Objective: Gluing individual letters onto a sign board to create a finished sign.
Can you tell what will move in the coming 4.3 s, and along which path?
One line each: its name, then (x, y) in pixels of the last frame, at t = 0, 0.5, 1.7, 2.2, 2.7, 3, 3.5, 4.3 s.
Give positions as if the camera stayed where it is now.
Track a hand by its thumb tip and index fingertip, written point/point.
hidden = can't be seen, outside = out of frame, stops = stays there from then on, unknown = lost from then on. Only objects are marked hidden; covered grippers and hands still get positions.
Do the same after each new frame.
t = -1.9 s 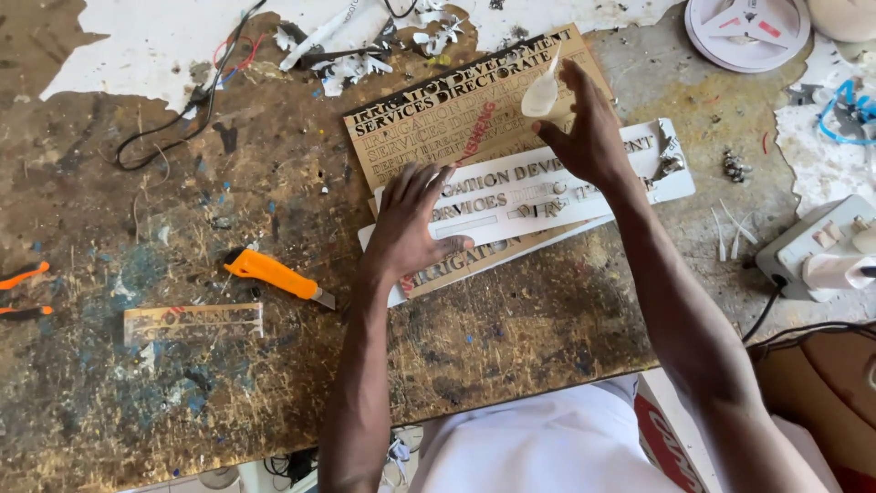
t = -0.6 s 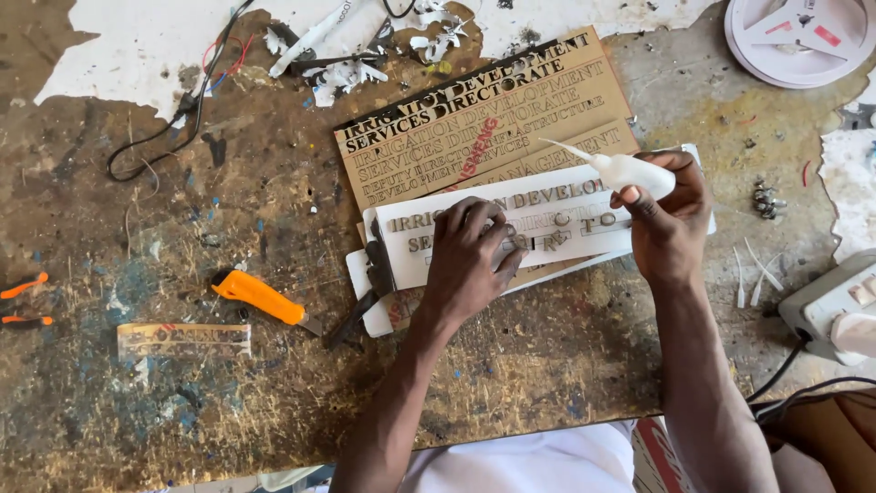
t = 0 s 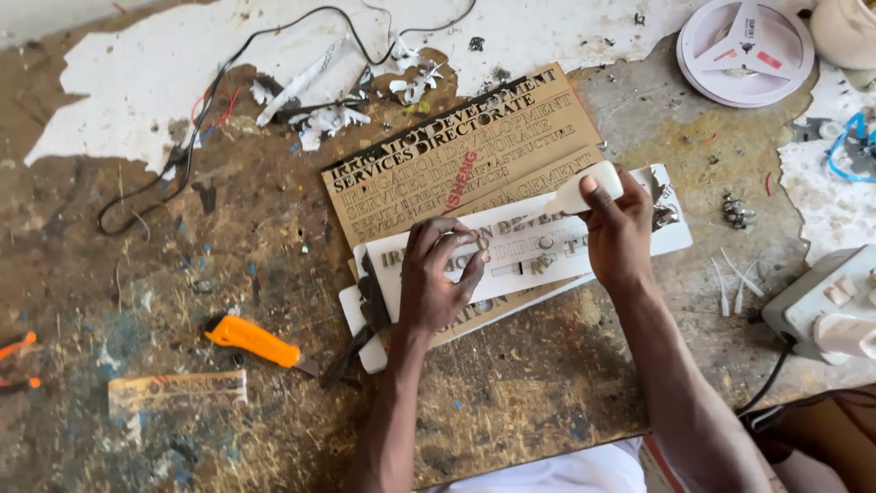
white glue bottle with thin nozzle: (586, 189) (569, 195) (561, 198) (563, 198) (561, 201) (561, 201) (568, 200) (569, 199)
right hand: (589, 181)/(585, 174) (555, 188)/(556, 184) (550, 195)/(555, 185) (552, 195)/(557, 188) (548, 197)/(552, 192) (549, 199)/(554, 193) (555, 192)/(558, 182) (555, 192)/(560, 185)

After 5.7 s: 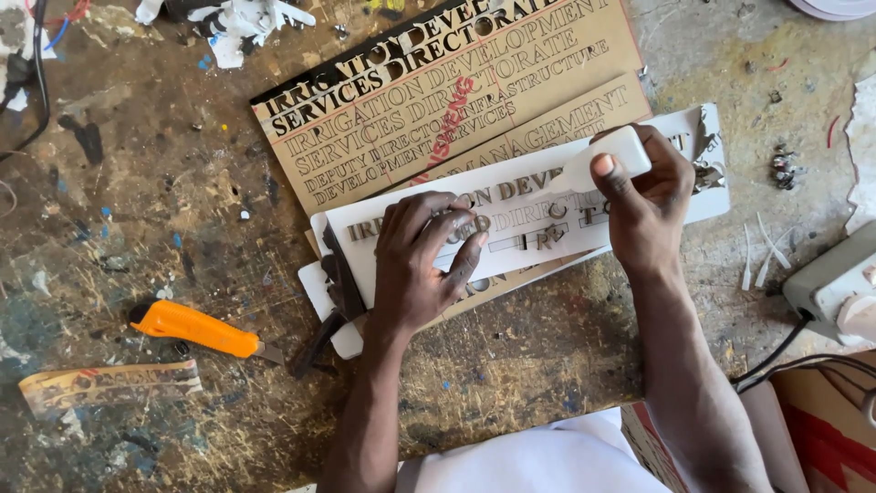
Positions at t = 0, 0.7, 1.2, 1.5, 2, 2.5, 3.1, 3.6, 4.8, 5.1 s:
white glue bottle with thin nozzle: (608, 160) (647, 150) (559, 73) (552, 75) stops
small metallic letter D: (482, 223) (483, 229) (490, 234) (488, 234) (492, 237) (499, 240) (502, 230) stops
left hand: (477, 234)/(471, 221) (483, 243)/(471, 219) (489, 244)/(476, 223) (492, 246)/(479, 222) (493, 246)/(485, 230) (495, 248)/(491, 235) (487, 218)/(481, 210) (486, 219)/(483, 215) (489, 224)/(477, 213) (490, 226)/(479, 211)
right hand: (604, 154)/(598, 136) (632, 183)/(666, 146) (555, 94)/(553, 55) (556, 144)/(576, 127) (506, 236)/(493, 225) (514, 240)/(500, 233) (522, 236)/(507, 226) (511, 236)/(510, 227) (503, 238)/(502, 225) (505, 236)/(502, 223)

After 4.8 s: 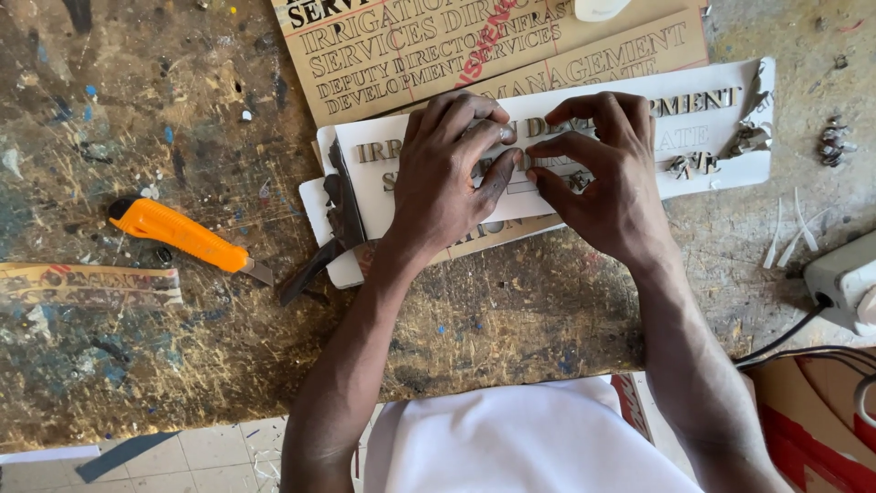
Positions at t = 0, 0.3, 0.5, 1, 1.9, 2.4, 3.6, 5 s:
left hand: (516, 151)/(505, 137) (517, 154)/(507, 136) (514, 162)/(508, 132) (518, 175)/(511, 145) (515, 169)/(508, 144) (516, 167)/(508, 146) (515, 163)/(511, 143) (518, 172)/(511, 145)
right hand: (529, 169)/(530, 154) (531, 168)/(530, 152) (531, 172)/(536, 151) (533, 168)/(531, 145) (533, 166)/(529, 144) (534, 168)/(529, 145) (552, 149)/(544, 142) (535, 161)/(530, 146)

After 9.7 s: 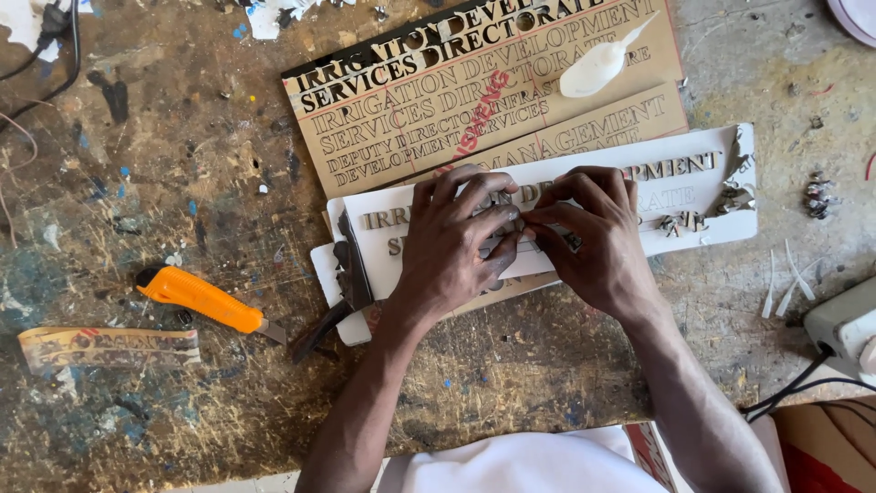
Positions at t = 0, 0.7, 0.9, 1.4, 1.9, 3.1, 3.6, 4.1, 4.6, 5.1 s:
left hand: (515, 238)/(512, 221) (489, 234)/(505, 217) (507, 266)/(491, 206) (514, 265)/(498, 185) (508, 263)/(500, 174) (492, 201)/(503, 183) (491, 220)/(497, 202) (521, 231)/(517, 215) (519, 230)/(518, 216) (530, 252)/(542, 222)
right hand: (530, 226)/(530, 221) (592, 213)/(573, 206) (594, 238)/(569, 232) (563, 253)/(557, 246) (532, 276)/(537, 259) (533, 273)/(537, 251) (533, 273)/(538, 249) (533, 273)/(539, 247) (552, 265)/(555, 241) (552, 254)/(551, 238)

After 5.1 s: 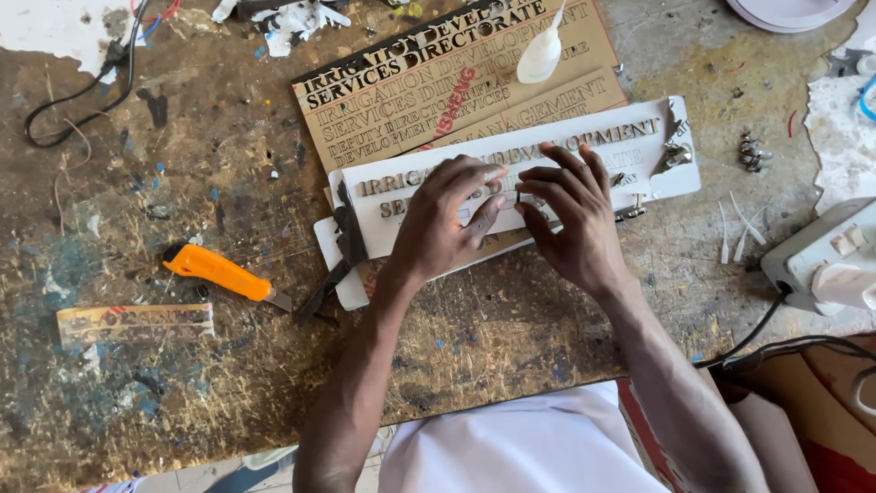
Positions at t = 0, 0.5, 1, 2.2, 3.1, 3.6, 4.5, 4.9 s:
white glue bottle with thin nozzle: (539, 56) (539, 56) (539, 56) (539, 56) (628, 90) (586, 123) stops
small metallic letter I: (517, 197) (495, 188) (506, 187) (487, 197) (485, 181) (488, 190) stops
left hand: (498, 202)/(506, 176) (488, 190)/(485, 175) (499, 197)/(501, 177) (490, 209)/(490, 189) (484, 186)/(483, 171) stops
right hand: (518, 204)/(515, 189) (497, 191)/(494, 180) (508, 190)/(509, 168) (572, 132)/(583, 95) (624, 99)/(631, 85) (574, 117)/(582, 126) (566, 122)/(588, 136) (564, 122)/(582, 135)

